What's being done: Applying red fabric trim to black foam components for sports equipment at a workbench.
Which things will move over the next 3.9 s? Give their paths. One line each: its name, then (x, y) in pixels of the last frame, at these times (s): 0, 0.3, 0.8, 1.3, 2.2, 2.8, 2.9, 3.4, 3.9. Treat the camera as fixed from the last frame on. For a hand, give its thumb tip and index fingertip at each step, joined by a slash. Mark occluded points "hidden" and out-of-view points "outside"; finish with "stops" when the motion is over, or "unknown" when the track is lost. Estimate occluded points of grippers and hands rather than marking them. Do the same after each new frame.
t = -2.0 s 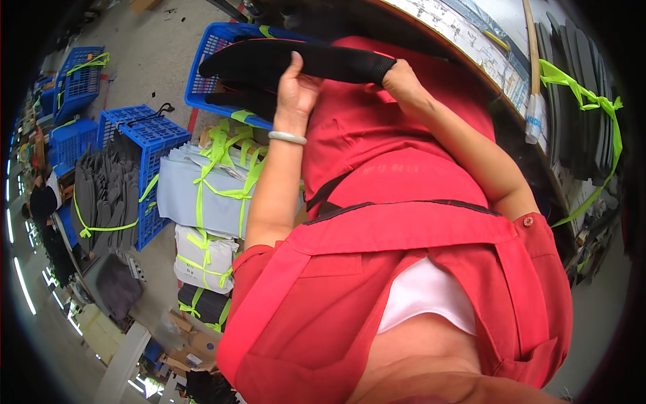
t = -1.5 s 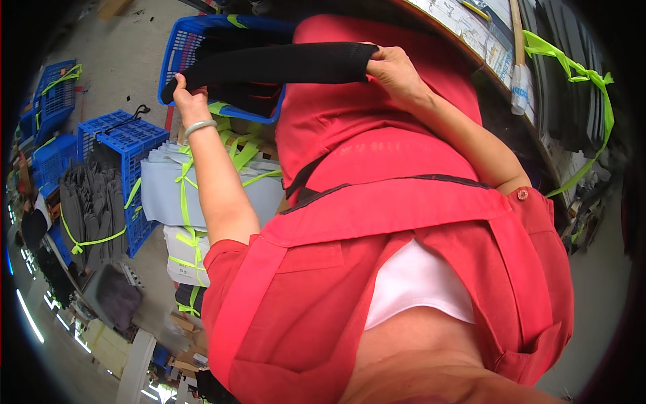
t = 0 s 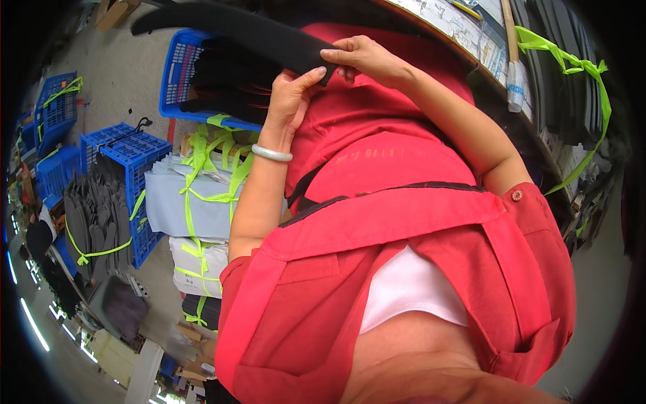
black padded strap with red backing: (240, 30) (230, 31) (231, 47) (254, 46) (264, 49) (241, 48) (237, 52) (232, 89) (223, 66)
left hand: (323, 72)/(317, 57) (329, 78)/(322, 60) (256, 37)/(265, 28) (238, 41)/(251, 33) (286, 46)/(289, 40) (325, 67)/(321, 56) (315, 69)/(310, 58) (277, 99)/(270, 97) (266, 51)/(273, 47)
right hand: (322, 57)/(327, 64) (323, 63)/(330, 68) (328, 52)/(325, 48) (345, 51)/(339, 52) (352, 57)/(345, 58) (321, 54)/(331, 59) (318, 58)/(329, 64) (317, 67)/(323, 73) (314, 67)/(320, 74)

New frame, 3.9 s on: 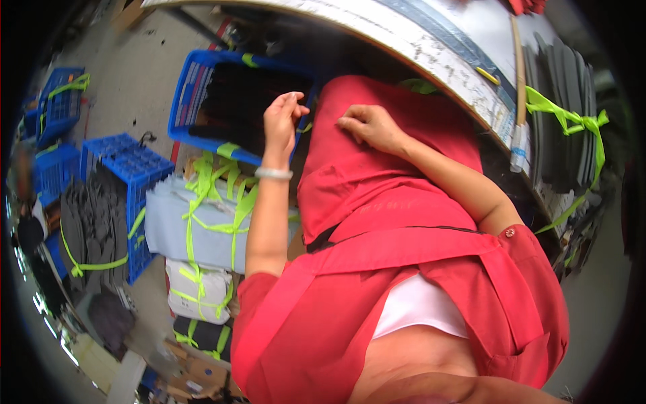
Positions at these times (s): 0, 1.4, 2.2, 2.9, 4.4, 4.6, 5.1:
red and black fabric sleeve: hidden (399, 6) (402, 103) (430, 77) (417, 115) (448, 114) (437, 122)
curved gray foam strip: hidden hidden (538, 148) (431, 103) (449, 152) (443, 159) (432, 166)
left hand: (293, 97)/(299, 93) (367, 52)/(393, 54) (337, 16)/(345, 15) (302, 4)/(334, 0) (350, 57)/(382, 48) (356, 73)/(384, 58) (360, 101)/(369, 99)
right hand: (341, 122)/(344, 128) (428, 58)/(418, 60) (543, 159)/(545, 151) (467, 152)/(449, 131) (398, 71)/(404, 61) (390, 88)/(382, 70) (364, 122)/(371, 110)

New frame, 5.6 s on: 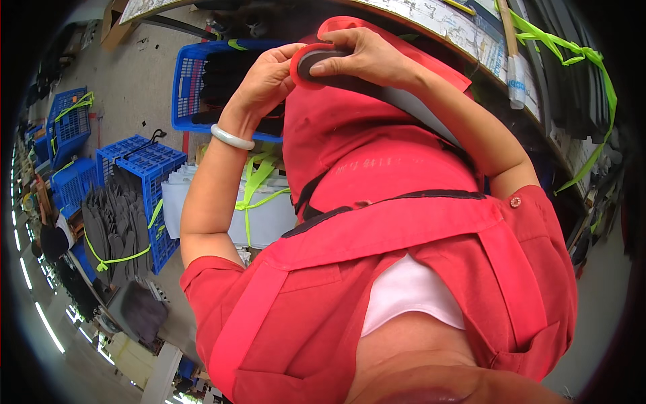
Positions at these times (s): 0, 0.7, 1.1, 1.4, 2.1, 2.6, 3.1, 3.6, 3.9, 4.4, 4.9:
red and black fabric sleeve: (382, 38) (378, 51) (323, 17) outside (292, 29) (290, 34) (275, 38) (261, 32) (267, 35) (262, 36) (273, 35)
curved gray foam strip: (399, 100) (406, 107) (414, 91) (399, 99) (398, 101) (396, 102) (383, 101) (386, 93) (382, 95) (345, 75) (342, 69)
left hand: (306, 56)/(319, 50) (319, 49)/(321, 41) (335, 59)/(342, 54) outside (312, 22)/(325, 14) (310, 19)/(323, 19) (321, 30)/(326, 29) (321, 28)/(324, 26) (315, 29)/(327, 25) (320, 35)/(324, 30) (322, 30)/(327, 26)
right hand: (315, 71)/(313, 60) (336, 60)/(332, 53) (344, 29)/(342, 16) (296, 16)/outside (323, 42)/(313, 9) (336, 63)/(322, 48) (356, 85)/(337, 65) (340, 69)/(333, 61) (344, 72)/(324, 53) (350, 82)/(333, 63) (347, 71)/(334, 60)

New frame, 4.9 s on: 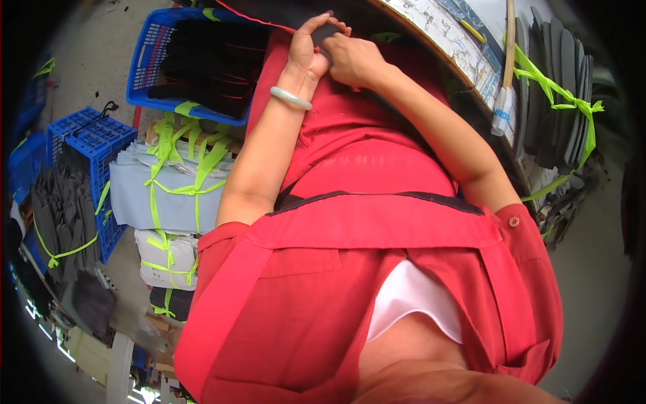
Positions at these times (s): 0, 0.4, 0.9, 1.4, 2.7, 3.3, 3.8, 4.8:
red and black fabric sleeve: (268, 10) (273, 9) (272, 12) (272, 9) (276, 12) (287, 12) stops
curved gray foam strip: (333, 63) (326, 56) (336, 69) (322, 55) (322, 56) (334, 62) (320, 52) (326, 57)
left hand: (325, 18)/(330, 14) (323, 17)/(337, 17) (324, 20)/(328, 15) (315, 10)/(318, 13) (304, 12)/(319, 15) (312, 9)/(328, 14) stops
right hand: (338, 65)/(325, 51) (337, 64)/(319, 41) (343, 79)/(329, 55) (332, 62)/(323, 48) (334, 69)/(320, 51) (344, 72)/(326, 46) (337, 66)/(313, 39) (338, 67)/(325, 51)

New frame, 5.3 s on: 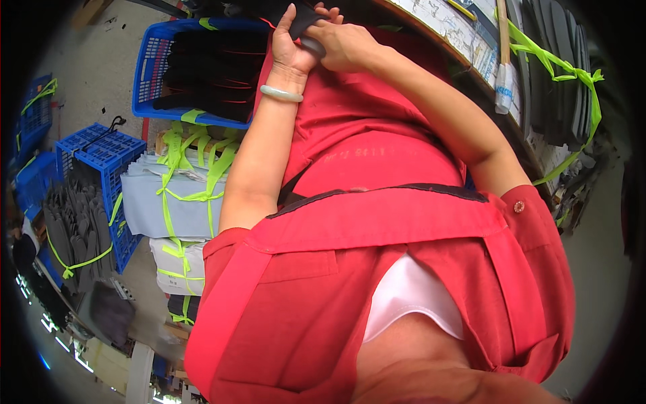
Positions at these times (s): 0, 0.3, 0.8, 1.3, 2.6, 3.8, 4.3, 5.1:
red and black fabric sleeve: (270, 9) (267, 11) (269, 9) (266, 9) (211, 17) outside outside (225, 11)
left hand: (293, 5)/(319, 4) (290, 6)/(303, 7) (299, 11)/(317, 10) (292, 12)/(304, 9) (264, 39)/(275, 33) (364, 113)/(360, 136) (295, 28)/(297, 25) (263, 29)/(269, 26)
right hand: (332, 57)/(308, 35) (324, 60)/(314, 43) (328, 51)/(307, 37) (326, 49)/(308, 42) (325, 42)/(312, 32) outside (325, 38)/(316, 44) (316, 63)/(311, 64)

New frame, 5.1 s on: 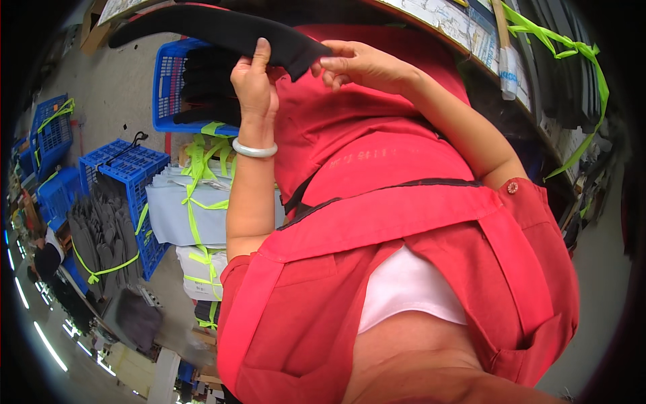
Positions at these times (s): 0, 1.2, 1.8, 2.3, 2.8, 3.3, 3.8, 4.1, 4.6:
red and black fabric sleeve: (227, 28) (217, 36) (239, 17) (234, 63) (225, 72) (212, 94) (298, 149) (297, 158) (300, 150)
left hand: (265, 41)/(270, 37) (296, 61)/(289, 52) (324, 77)/(329, 69) (231, 50)/(229, 45) (167, 47)/(170, 46) (217, 17)/(217, 22) (324, 73)/(322, 73) (327, 82)/(323, 82) (341, 84)/(337, 83)
right hand: (316, 67)/(313, 69) (330, 37)/(335, 54) (305, 51)/(314, 52) (318, 88)/(335, 81) (322, 97)/(337, 95) (302, 24)/(287, 5) (286, 42)/(302, 48) (301, 56)/(302, 51) (316, 47)/(323, 53)

